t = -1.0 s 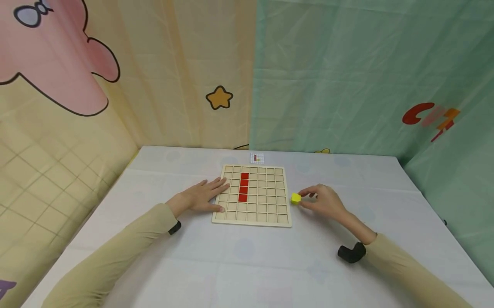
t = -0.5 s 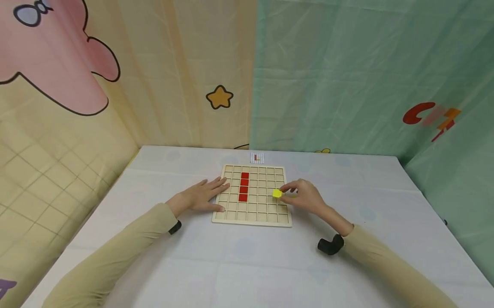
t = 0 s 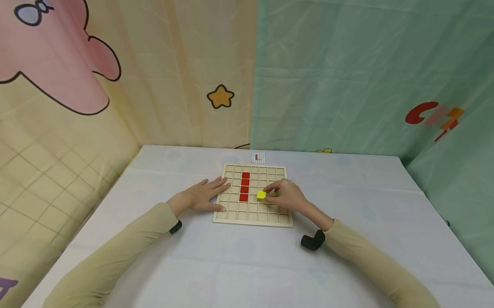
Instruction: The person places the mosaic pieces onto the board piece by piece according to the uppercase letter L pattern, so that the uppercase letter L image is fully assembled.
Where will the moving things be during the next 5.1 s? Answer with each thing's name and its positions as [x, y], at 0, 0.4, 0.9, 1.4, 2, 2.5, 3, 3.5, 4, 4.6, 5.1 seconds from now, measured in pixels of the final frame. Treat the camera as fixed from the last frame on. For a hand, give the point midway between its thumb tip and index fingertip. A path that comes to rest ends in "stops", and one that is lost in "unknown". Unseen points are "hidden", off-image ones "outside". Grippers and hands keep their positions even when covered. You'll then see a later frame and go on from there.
right hand: [262, 197] [255, 198] [254, 199] [253, 199] [254, 199] [267, 195] [288, 189] [302, 194] [298, 203] [299, 201] [293, 195]

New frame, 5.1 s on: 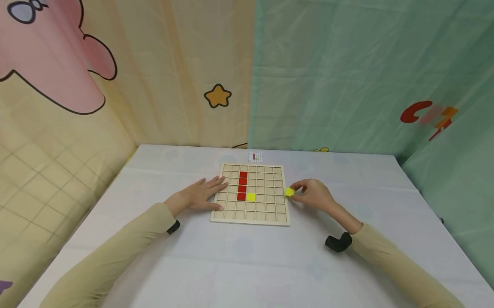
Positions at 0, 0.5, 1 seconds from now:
yellow square mosaic tile: [289, 192] [275, 191] [263, 194]
right hand: [290, 194] [275, 193] [263, 197]

